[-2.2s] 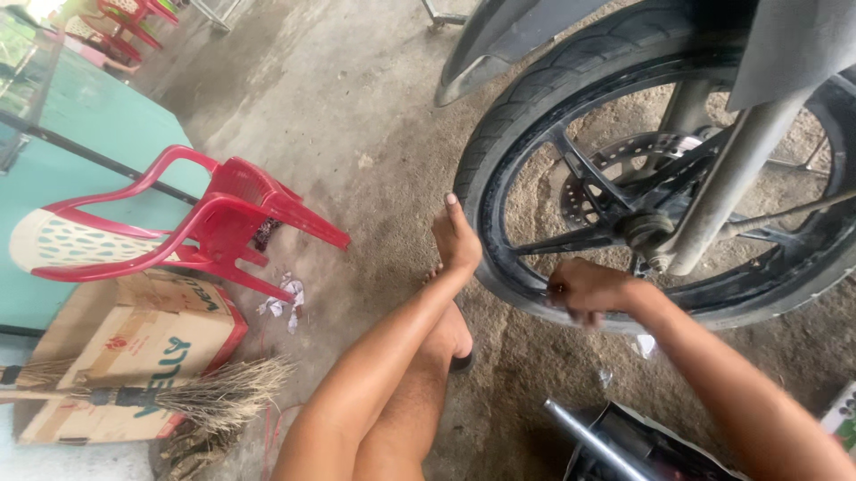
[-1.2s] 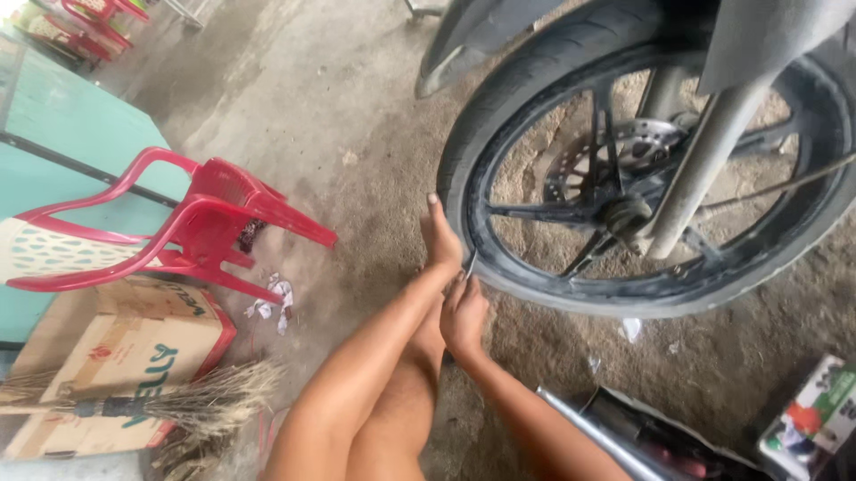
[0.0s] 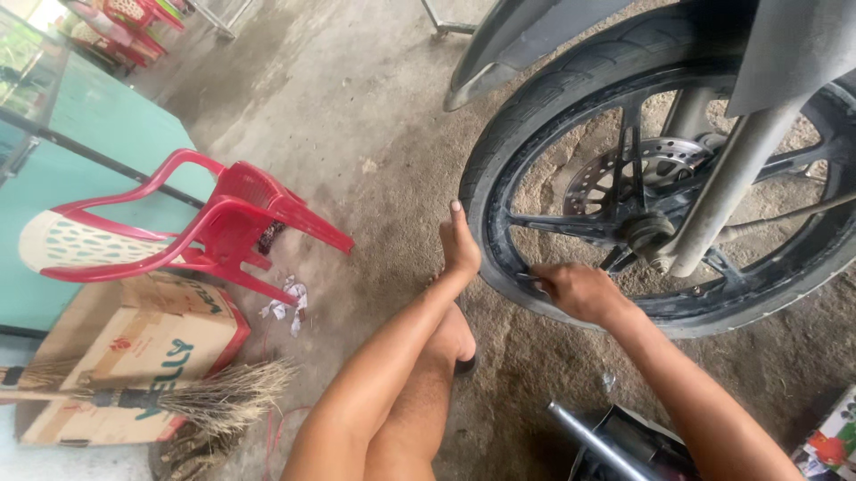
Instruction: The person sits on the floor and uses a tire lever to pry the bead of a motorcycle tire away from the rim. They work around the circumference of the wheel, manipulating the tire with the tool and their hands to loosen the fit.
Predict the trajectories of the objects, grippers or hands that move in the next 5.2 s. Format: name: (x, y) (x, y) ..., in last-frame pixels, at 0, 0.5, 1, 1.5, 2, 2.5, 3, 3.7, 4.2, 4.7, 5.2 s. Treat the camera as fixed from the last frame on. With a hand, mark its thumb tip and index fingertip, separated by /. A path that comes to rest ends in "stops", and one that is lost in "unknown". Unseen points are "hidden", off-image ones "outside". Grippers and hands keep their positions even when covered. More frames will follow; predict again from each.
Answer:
metal tire lever: (531, 278) (526, 278) (521, 303) (504, 289) (515, 305) (525, 317) (567, 331) (654, 352) (751, 351) (743, 344) (672, 352)
motorcycle front wheel with black tire: (665, 191) (660, 193) (665, 197) (662, 184) (663, 195) (666, 197) (676, 196) (683, 206) (685, 205) (699, 210) (687, 210)
left hand: (452, 205)/(470, 235) (451, 211)/(474, 235) (454, 215)/(475, 240) (454, 203)/(472, 235) (453, 210)/(475, 234) (447, 171)/(476, 193) (454, 174)/(469, 211) (504, 108)/(509, 154) (517, 92)/(522, 127) (584, 52)/(562, 97) (710, 39)/(670, 27)
right hand: (542, 289)/(531, 283) (538, 286)/(540, 293) (518, 299)/(527, 315) (501, 308)/(502, 317) (509, 336)/(514, 333) (524, 336)/(530, 343) (569, 354)/(579, 360) (671, 373)/(674, 376) (767, 380)/(768, 386) (726, 361)/(738, 371) (664, 372)/(671, 375)

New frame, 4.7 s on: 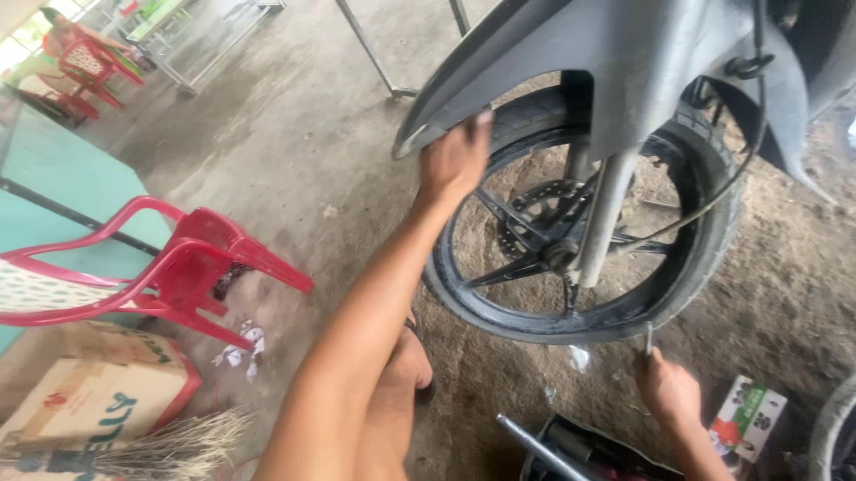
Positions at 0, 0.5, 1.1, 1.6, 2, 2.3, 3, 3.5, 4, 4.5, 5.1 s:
metal tire lever: (649, 345) (595, 356) (499, 355) (594, 322) (549, 303) (551, 302) (547, 306) (544, 311) (543, 314) (538, 321) (460, 273)
motorcycle front wheel with black tire: (579, 227) (574, 229) (567, 223) (558, 222) stops
left hand: (485, 116)/(477, 147) (568, 109)/(545, 100) (439, 231)/(414, 229) (430, 223)/(412, 214) (444, 201)/(426, 196) (441, 203)/(425, 203) (437, 203)/(424, 204) (438, 193)/(426, 203) (442, 190)/(432, 211) (438, 200)/(428, 211) (428, 209)/(431, 212)
right hand: (637, 360)/(649, 368) (590, 374)/(596, 376) (501, 356)/(497, 360) (597, 350)/(598, 333) (550, 304)/(548, 298) (550, 301)/(549, 297) (544, 309)/(542, 308) (546, 313)/(545, 314) (542, 309)/(540, 306) (526, 311)/(534, 310) (464, 278)/(454, 273)

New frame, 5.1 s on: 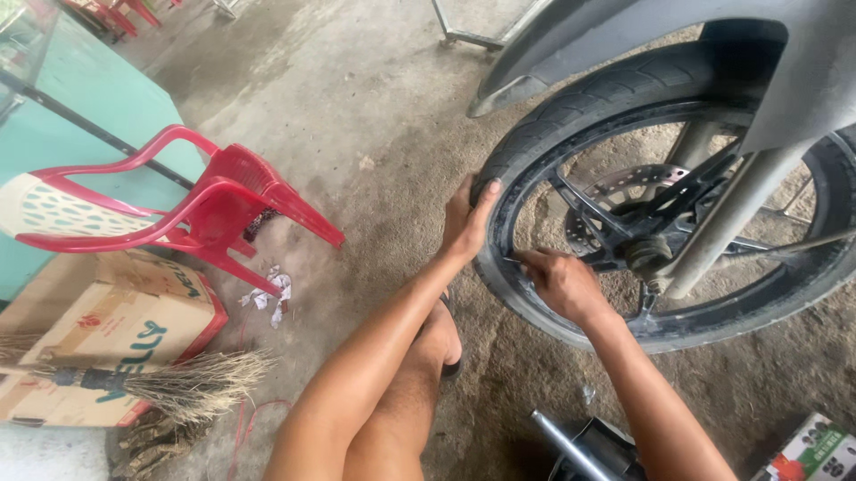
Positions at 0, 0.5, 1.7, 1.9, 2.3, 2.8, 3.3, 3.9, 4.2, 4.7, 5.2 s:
metal tire lever: (519, 262) (520, 266) (485, 276) (486, 279) (483, 278) (480, 285) (581, 275) (554, 189) (533, 201) (522, 257) (542, 295)
left hand: (498, 186)/(497, 187) (500, 199)/(494, 210) (500, 197)/(488, 220) (499, 199)/(488, 224) (488, 191)/(480, 218) (475, 199)/(470, 222) (478, 208)/(485, 230) (479, 141)/(493, 177) (477, 147)/(496, 178) (482, 145)/(498, 187) (492, 142)/(500, 187)
right hand: (524, 269)/(512, 260) (521, 281)/(521, 285) (476, 280)/(464, 291) (473, 283)/(458, 300) (470, 286)/(460, 296) (472, 294)/(464, 303) (561, 290)/(561, 301) (546, 205)/(537, 221) (532, 218)/(539, 228) (522, 262)/(536, 270) (550, 299)/(562, 301)

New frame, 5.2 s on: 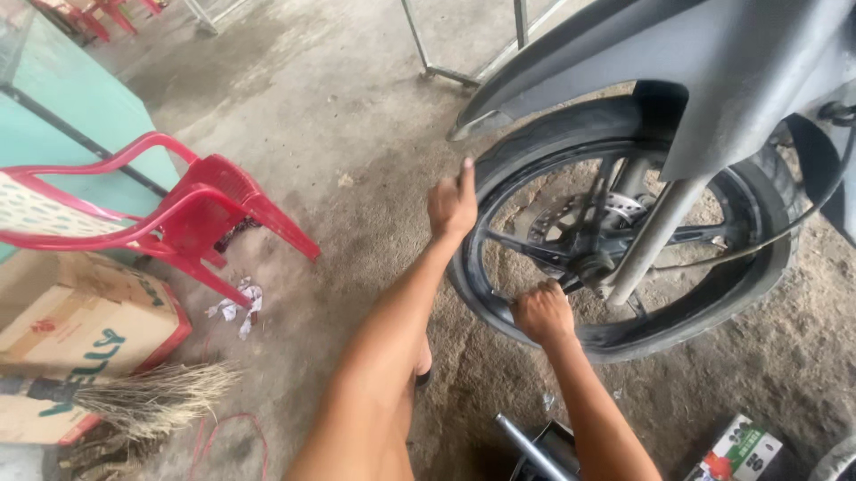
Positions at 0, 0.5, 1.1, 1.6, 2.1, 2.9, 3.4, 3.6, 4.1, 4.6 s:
metal tire lever: (507, 303) (565, 217) (547, 188) (521, 202) (534, 228) (510, 303) (484, 276) (483, 278) (480, 282) (485, 294)
left hand: (465, 164)/(471, 203) (497, 140)/(488, 165) (544, 158)/(508, 160) (515, 194)/(474, 183) (485, 248)/(456, 251) (481, 231)/(455, 215) (477, 230)/(463, 219) (473, 234)/(461, 223) (458, 227)/(460, 230) (455, 236)/(458, 252)
right hand: (515, 307)/(525, 310) (555, 226)/(558, 221) (540, 199)/(537, 215) (514, 213)/(520, 227) (534, 235)/(533, 228) (522, 316)/(512, 302) (488, 285)/(481, 278) (490, 285)/(480, 282) (486, 300)/(491, 304) (482, 287)/(475, 302)

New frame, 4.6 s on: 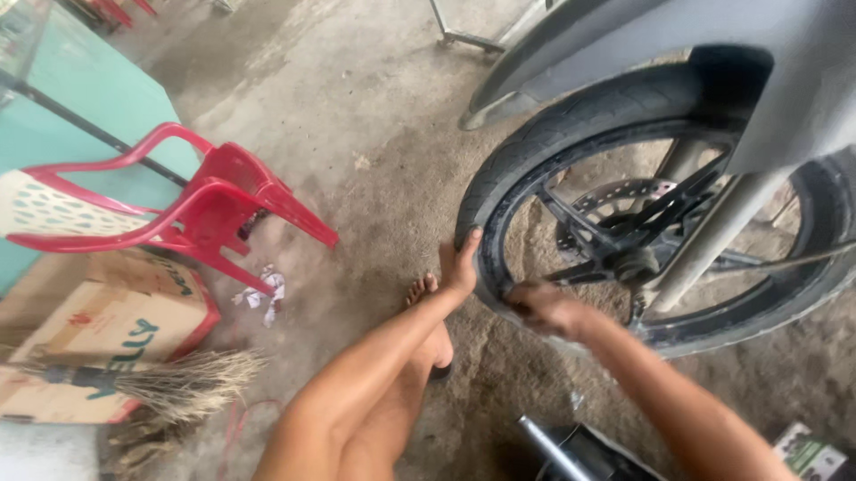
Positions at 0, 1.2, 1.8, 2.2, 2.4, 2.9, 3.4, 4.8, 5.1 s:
metal tire lever: (510, 299) (474, 294) (477, 290) (525, 335) (570, 256) (577, 180) (538, 208) (525, 293) (534, 256)
motorcycle front wheel with black tire: (653, 227) (642, 234) (656, 225) (659, 234) (664, 238) (663, 242) (663, 242) (670, 245) (660, 237)
left hand: (478, 232)/(480, 248) (486, 218)/(475, 243) (479, 230)/(472, 250) (486, 233)/(478, 254) (481, 220)/(484, 220) (482, 140)/(496, 169) (555, 117)/(548, 149) (504, 176)/(492, 169) (484, 226)/(472, 217)
right hand: (506, 293)/(498, 308) (464, 291)/(450, 298) (467, 296)/(455, 311) (519, 352)/(525, 348) (558, 279)/(558, 280) (565, 195)/(550, 211) (538, 217)/(540, 225) (531, 297)/(545, 303) (530, 266)/(529, 274)

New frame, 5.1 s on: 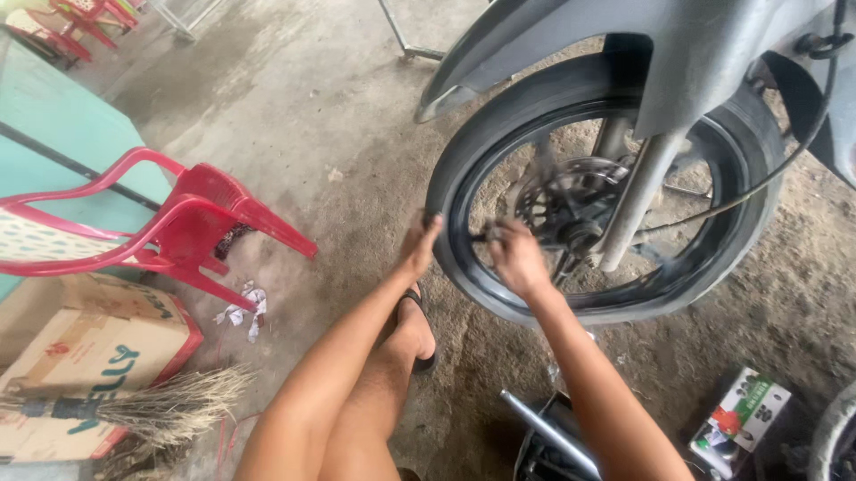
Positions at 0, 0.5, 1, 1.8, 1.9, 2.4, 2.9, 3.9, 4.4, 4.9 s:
metal tire lever: (492, 234) (482, 263) (472, 260) (466, 248) (466, 252) (467, 269) (452, 270) (454, 282) (460, 291) (499, 289)
motorcycle front wheel with black tire: (597, 203) (591, 200) (593, 198) (591, 197) (591, 194) (589, 196) (576, 192) (590, 197) stops
left hand: (443, 209)/(434, 205) (442, 192)/(441, 189) (436, 198)/(441, 191) (449, 202)/(450, 205) (449, 200)/(451, 208) (448, 209)/(448, 224) (451, 195)/(445, 214) (454, 212)/(443, 230) stops
right hand: (489, 243)/(490, 251) (488, 271)/(483, 263) (483, 270)/(477, 267) (475, 262)/(477, 270) (476, 263)/(479, 270) (460, 269)/(463, 283) (449, 268)/(438, 280) (453, 283)/(445, 292) (453, 288)/(453, 299) (500, 301)/(499, 289)

